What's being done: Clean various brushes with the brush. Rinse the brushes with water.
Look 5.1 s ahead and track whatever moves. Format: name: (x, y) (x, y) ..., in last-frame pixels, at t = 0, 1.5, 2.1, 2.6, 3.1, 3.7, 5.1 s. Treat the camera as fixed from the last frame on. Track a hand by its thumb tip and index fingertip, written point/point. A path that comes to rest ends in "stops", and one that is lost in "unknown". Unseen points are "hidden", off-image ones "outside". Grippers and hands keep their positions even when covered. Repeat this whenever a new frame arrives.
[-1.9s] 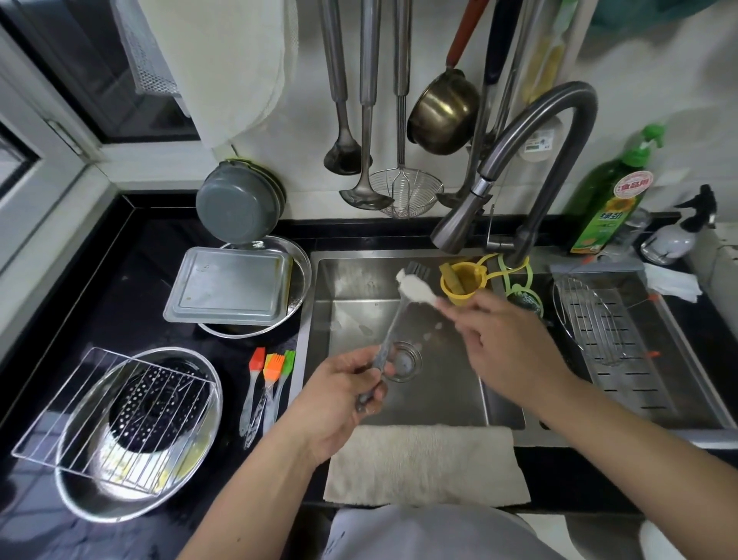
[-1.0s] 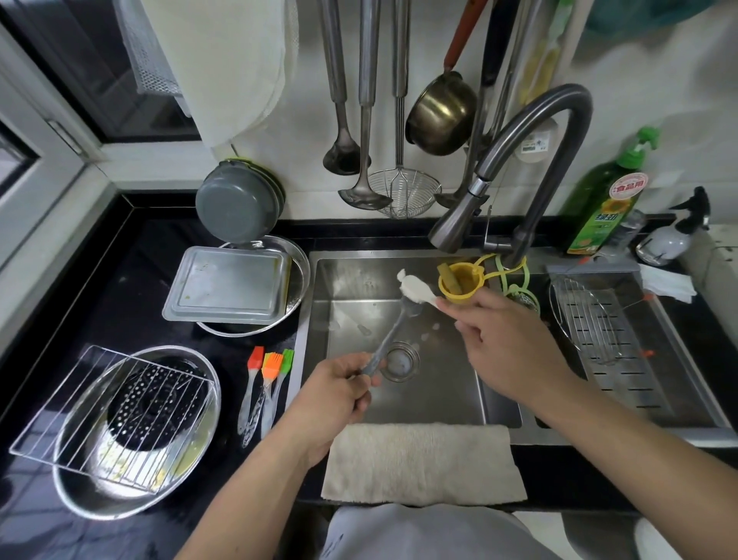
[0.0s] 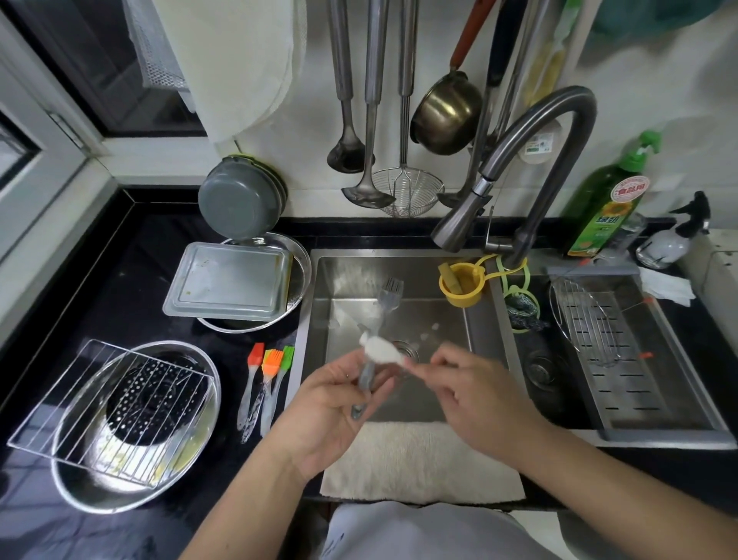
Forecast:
white cleaning brush: (401, 360) (194, 429) stops
gray silicone basting brush: (374, 343) (67, 452) (373, 381) (424, 379) (413, 366) (406, 328) (390, 328)
bunch of colorful silicone basting brushes: (263, 390) (263, 390) (263, 390) (267, 377) (333, 364) (395, 330) (383, 335)
pull-out faucet spray head: (460, 219) (460, 219) (460, 219) (460, 219) (460, 219) (460, 219) (454, 253)
left hand: (375, 402)/(394, 356) (85, 491)/(96, 482) (319, 401)/(319, 398) (273, 389)/(254, 379) (342, 355)/(350, 360) (422, 321)/(413, 334) (396, 332)/(399, 334)
right hand: (428, 378)/(400, 347) (202, 442)/(184, 434) (364, 375)/(356, 389) (415, 367)/(409, 385) (404, 358)/(414, 379) (477, 238)/(480, 232) (439, 262)/(445, 239)

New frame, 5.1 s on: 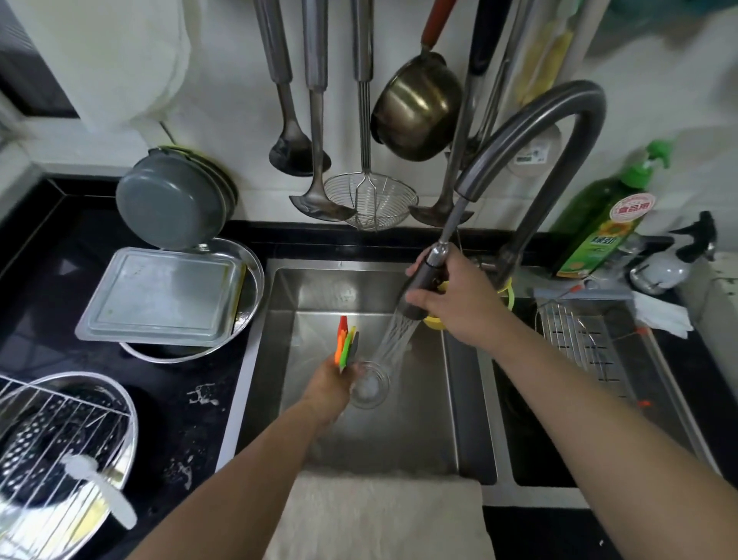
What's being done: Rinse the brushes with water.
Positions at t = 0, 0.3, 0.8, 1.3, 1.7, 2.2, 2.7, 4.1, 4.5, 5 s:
gray silicone basting brush: (351, 360) (354, 375) (358, 366) (365, 373) (370, 378) (381, 380) (378, 389) hidden (360, 388) (367, 362)
bunch of colorful silicone basting brushes: (343, 367) (343, 375) (350, 370) (364, 375) (365, 370) (366, 366) (371, 377) (364, 363) (365, 363) (362, 352)
pull-out faucet spray head: (423, 283) (418, 294) (417, 293) (393, 309) (399, 308) (395, 312) (397, 292) (401, 297) (400, 305) (398, 308)
left hand: (358, 365)/(361, 367) (364, 378)/(374, 382) (377, 361)/(377, 368) (390, 366)/(384, 375) (379, 369)/(386, 370) (374, 358)/(393, 357) (390, 372)/(389, 370) (374, 350)/(377, 365) (352, 327)/(379, 361) (368, 335)/(381, 339)
right hand: (405, 295)/(413, 266) (402, 307)/(405, 281) (402, 313)/(407, 283) (375, 330)/(390, 296) (378, 329)/(396, 299) (377, 335)/(390, 305) (377, 310)/(394, 283) (382, 313)/(401, 288) (380, 322)/(396, 295) (378, 324)/(396, 296)

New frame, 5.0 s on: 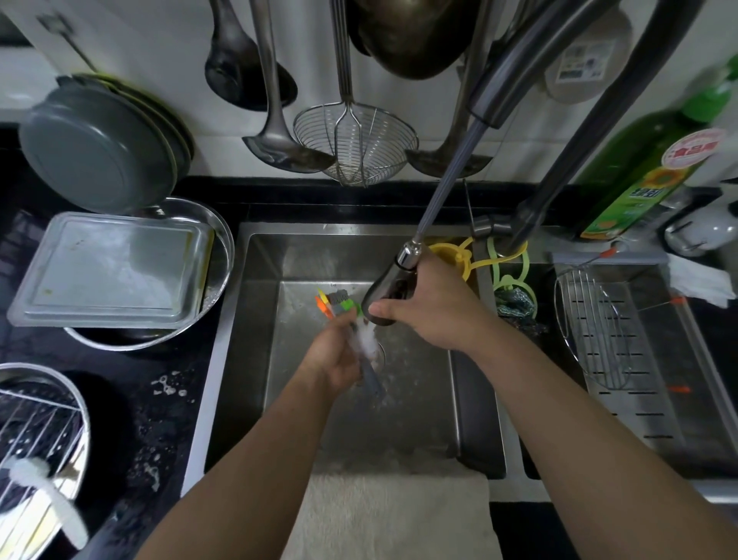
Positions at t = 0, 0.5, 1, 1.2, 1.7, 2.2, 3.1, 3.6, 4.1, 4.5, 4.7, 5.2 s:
bunch of colorful silicone basting brushes: (352, 334) (345, 334) (350, 331) (354, 331) (362, 336) (351, 346) (359, 354) (357, 358) (365, 347) (373, 350) (359, 341) (356, 343)
pull-out faucet spray head: (393, 284) (393, 289) (395, 286) (387, 311) (387, 298) (388, 280) (387, 261) (379, 289) (392, 299) (390, 254) (385, 284) (383, 276)
left hand: (360, 311)/(375, 317) (359, 315)/(373, 314) (359, 319)/(369, 322) (362, 310)/(388, 314) (372, 333)/(383, 331) (365, 337)/(359, 340) (375, 356)/(378, 349) (368, 340)/(370, 329) (377, 350)/(382, 337) (382, 339)/(383, 354) (368, 337)/(373, 337) (375, 348)/(370, 356)
right hand: (368, 305)/(390, 270) (366, 310)/(387, 271) (369, 305)/(393, 273) (368, 331)/(387, 297) (370, 317)/(388, 292) (372, 297)/(392, 267) (369, 275)/(394, 246) (360, 307)/(378, 280) (370, 320)/(389, 289) (369, 269)/(393, 236) (366, 305)/(385, 278) (368, 294)/(390, 273)

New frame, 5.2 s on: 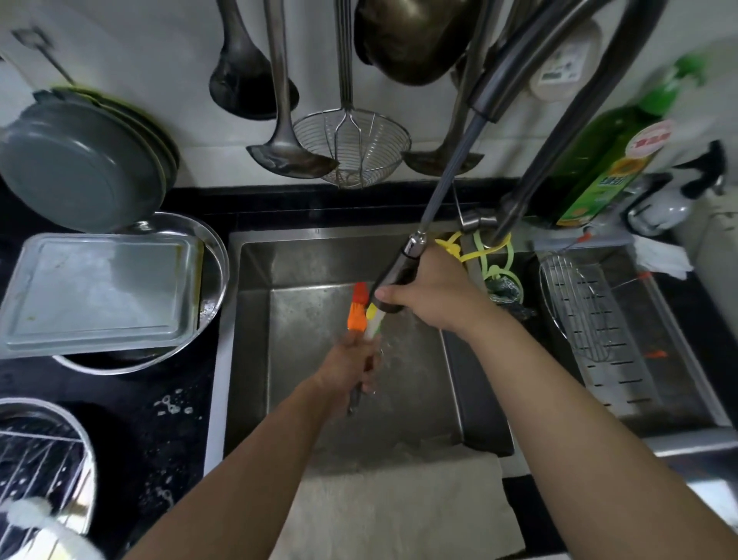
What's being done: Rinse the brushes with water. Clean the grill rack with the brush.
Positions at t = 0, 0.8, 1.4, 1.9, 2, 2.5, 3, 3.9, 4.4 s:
bunch of colorful silicone basting brushes: (361, 342) (345, 357) (338, 373) (323, 409) (347, 374) (644, 385) (673, 371) (646, 360) (646, 360)
pull-out faucet spray head: (400, 272) (429, 189) stops
left hand: (379, 345)/(376, 353) (363, 358)/(374, 362) (342, 374)/(360, 382) (344, 400)/(335, 410) (364, 371)/(368, 387) (673, 383)/(663, 376) (576, 416)/(571, 406) (419, 507)/(429, 500) outside
right hand: (374, 292)/(393, 270) (453, 245)/(441, 230) (493, 359)/(479, 348) (533, 401)/(516, 393) (545, 404)/(525, 394) (678, 455)/(695, 437) (694, 387)/(689, 385) (462, 430)/(454, 427) outside/(122, 538)

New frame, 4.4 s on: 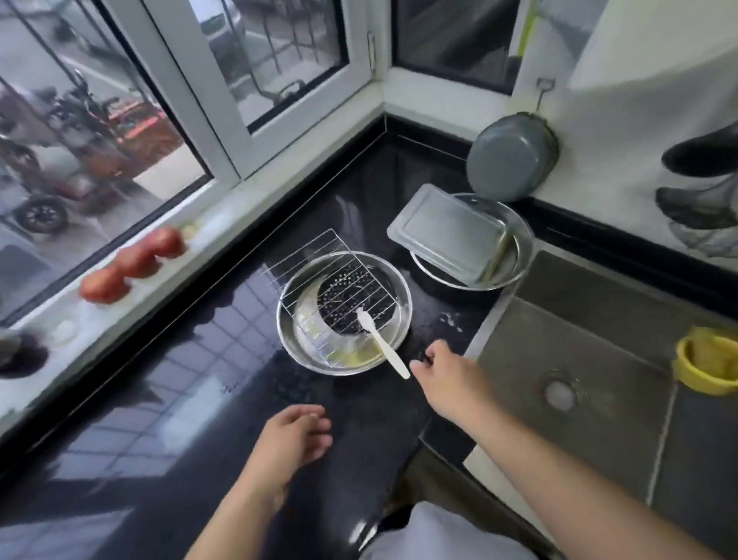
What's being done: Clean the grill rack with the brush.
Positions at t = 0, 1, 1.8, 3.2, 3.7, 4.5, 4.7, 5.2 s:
white cleaning brush: (382, 342) (433, 343) (492, 373) (671, 382) (661, 336) (636, 318) (641, 335) (659, 383)
rectangular wire grill rack: (330, 297) (304, 291) (346, 329) (664, 384) (607, 402) (612, 365) (615, 369) (570, 372)
left hand: (315, 427)/(324, 419) (239, 263)/(249, 263) (287, 356)/(295, 348) (611, 340)/(636, 358) (557, 327)/(577, 333) (558, 324)/(579, 318) (551, 319)/(573, 314) (508, 337)/(510, 316)
right hand: (415, 359)/(428, 363) (436, 379)/(425, 374) (474, 405)/(477, 417) outside/(720, 364) (709, 387)/(688, 316) (646, 351)/(660, 300) (654, 364)/(659, 320) (681, 404)/(662, 368)

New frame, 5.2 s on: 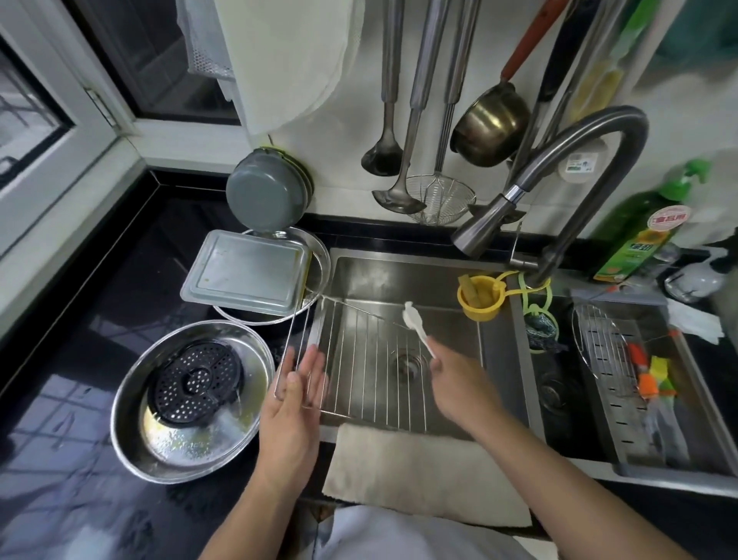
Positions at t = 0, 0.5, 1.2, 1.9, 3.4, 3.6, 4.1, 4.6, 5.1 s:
white cleaning brush: (428, 344) (369, 402) (399, 336) (438, 313) (454, 315) (467, 331) (468, 401) (470, 392) (471, 404)
rectangular wire grill rack: (375, 364) (313, 410) (347, 380) (380, 369) (360, 363) (352, 357) (339, 346) (345, 352) (347, 358)
left hand: (293, 369)/(297, 345) (259, 446)/(261, 426) (315, 415)/(318, 381) (355, 396)/(354, 360) (303, 362)/(315, 336) (297, 356)/(310, 329) (287, 353)/(297, 325) (291, 358)/(301, 328) (291, 361)/(302, 331)
right hand: (438, 358)/(423, 333) (382, 419)/(372, 395) (408, 359)/(400, 325) (446, 339)/(442, 302) (478, 326)/(451, 304) (490, 339)/(463, 315) (501, 415)/(463, 389) (498, 407)/(465, 382) (495, 417)/(467, 388)

